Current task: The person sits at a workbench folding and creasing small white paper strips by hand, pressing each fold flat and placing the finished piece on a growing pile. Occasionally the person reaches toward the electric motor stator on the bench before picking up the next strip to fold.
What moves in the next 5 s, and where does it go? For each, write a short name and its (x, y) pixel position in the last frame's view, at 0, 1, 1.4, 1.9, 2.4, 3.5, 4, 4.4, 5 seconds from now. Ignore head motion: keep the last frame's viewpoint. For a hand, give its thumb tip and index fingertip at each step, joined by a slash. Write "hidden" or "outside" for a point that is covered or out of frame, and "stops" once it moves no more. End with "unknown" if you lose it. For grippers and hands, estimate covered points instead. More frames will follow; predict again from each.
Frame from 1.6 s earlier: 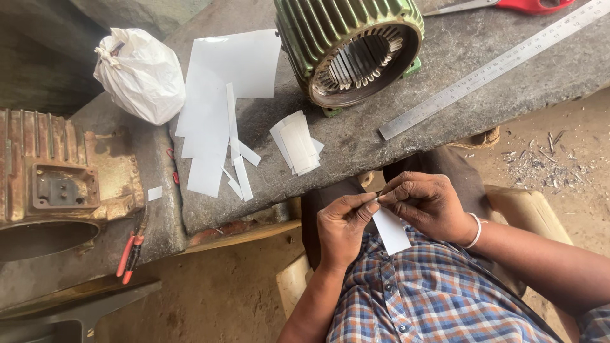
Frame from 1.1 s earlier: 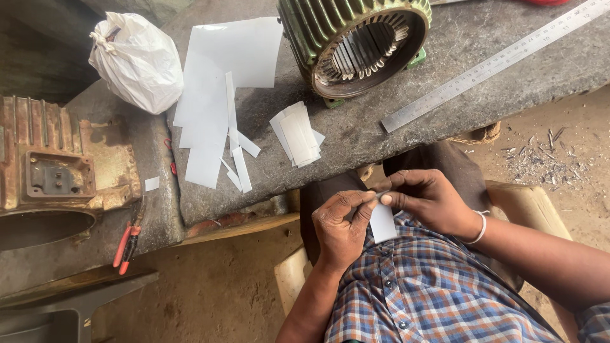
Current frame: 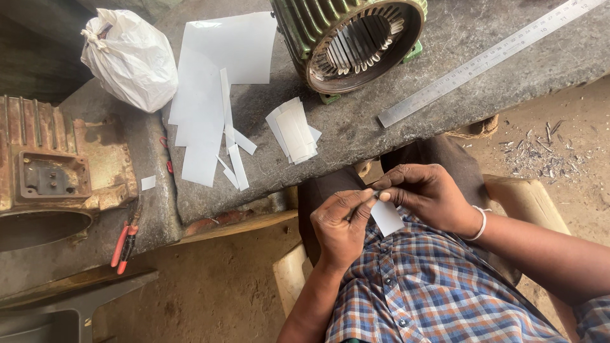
white paper strip: (385, 214) (385, 215) (381, 207) (376, 209) (375, 207) (381, 201) (385, 205) (380, 176) (385, 215)
left hand: (373, 200)/(369, 192) (376, 203)/(370, 198) (371, 198)/(370, 193) (366, 196)/(368, 192) (369, 194)/(372, 194) (367, 191)/(369, 189) (374, 203)/(376, 205) (347, 196)/(348, 195) (374, 197)/(369, 187)
right hand: (384, 198)/(377, 188) (382, 198)/(380, 195) (381, 196)/(378, 193) (382, 194)/(374, 197) (382, 191)/(376, 196) (385, 181)/(377, 187) (384, 194)/(380, 196) (387, 176)/(388, 156) (385, 197)/(382, 192)

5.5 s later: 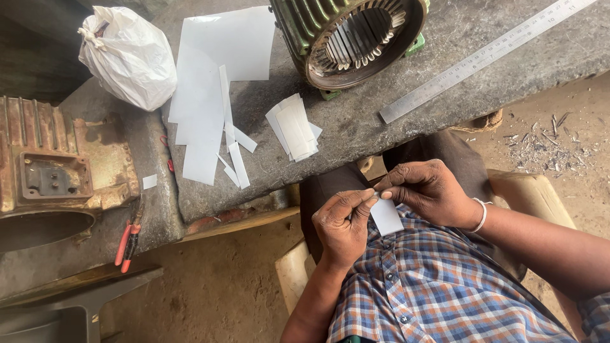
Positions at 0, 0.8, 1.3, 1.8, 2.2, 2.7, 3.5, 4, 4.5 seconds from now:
white paper strip: (385, 214) (386, 213) (379, 207) (380, 208) (379, 207) (368, 192) (345, 132) stops
long steel ruler: (493, 53) (493, 53) (493, 53) (493, 53) (493, 53) (493, 53) (482, 40) (454, 23) (467, 25)
left hand: (375, 198)/(369, 191) (372, 200)/(371, 196) (368, 196)/(369, 192) (367, 195)/(370, 192) (372, 200)/(371, 198) (359, 183)/(358, 185) (388, 158)/(375, 128) (364, 149)/(368, 125) (367, 147)/(352, 128)
right hand: (384, 197)/(378, 189) (384, 197)/(381, 192) (386, 192)/(378, 195) (385, 191)/(379, 196) (384, 197)/(381, 201) (385, 187)/(382, 175) (382, 125)/(362, 109) (364, 107)/(349, 93) (374, 123)/(356, 107)

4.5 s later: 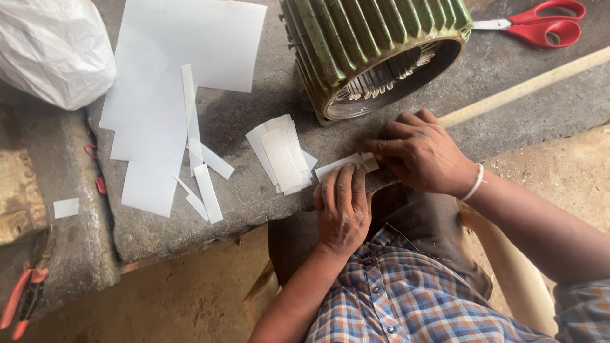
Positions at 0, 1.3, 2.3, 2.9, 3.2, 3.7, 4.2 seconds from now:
white paper strip: (343, 168) (356, 163) (359, 156) (360, 157) (362, 193) (364, 264) (348, 246)
long steel ruler: (513, 93) (545, 105) (534, 87) (543, 90) (526, 99) stops
left hand: (371, 187)/(358, 166) (404, 199)/(388, 164) (377, 186)/(389, 160) (370, 187)/(360, 167) (373, 224)/(372, 211) (370, 272)/(357, 262) (343, 253)/(339, 248)
right hand: (381, 164)/(364, 145) (414, 148)/(397, 140) (387, 139)/(372, 126) (401, 170)/(388, 154) (396, 214)/(387, 192) (370, 258)/(366, 255) (352, 241)/(346, 240)

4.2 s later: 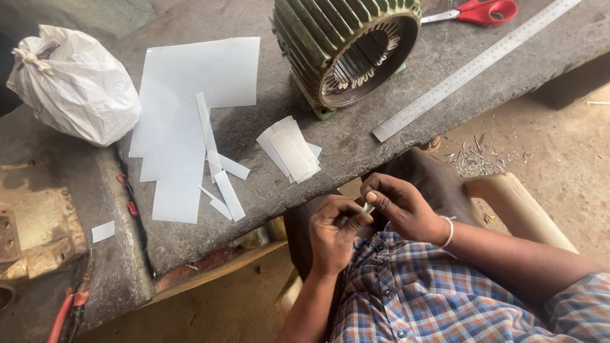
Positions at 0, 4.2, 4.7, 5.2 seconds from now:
white paper strip: hidden hidden (274, 166) (404, 232)
left hand: (365, 215)/(360, 214) (345, 220)/(340, 209) (326, 200)/(289, 184) (396, 214)/(388, 210)

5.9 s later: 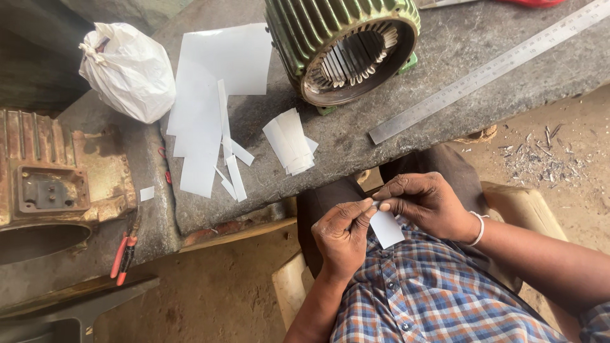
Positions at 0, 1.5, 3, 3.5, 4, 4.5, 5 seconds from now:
white paper strip: (385, 227) (376, 220) (375, 224) (375, 221) (380, 195) (382, 227) (385, 229)
left hand: (374, 209)/(368, 200) (367, 207)/(368, 204) (369, 216)/(369, 216) (367, 216)/(365, 216) (347, 210)/(347, 208) (367, 207)/(364, 199) (369, 210)/(365, 201)
right hand: (384, 208)/(377, 198) (382, 204)/(376, 206) (382, 210)/(376, 211) (384, 214)/(379, 218) (389, 186)/(388, 164) (383, 210)/(376, 203) (381, 209)/(374, 201)

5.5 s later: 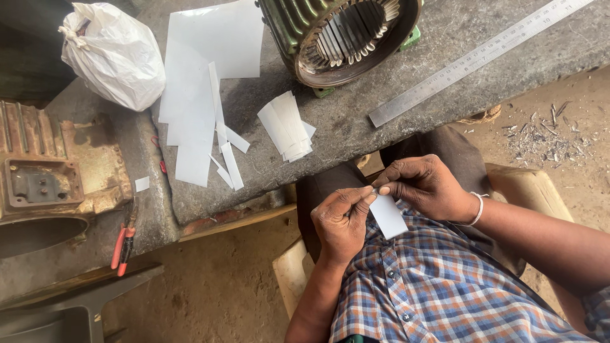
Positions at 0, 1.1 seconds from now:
white paper strip: (387, 214) (376, 209)

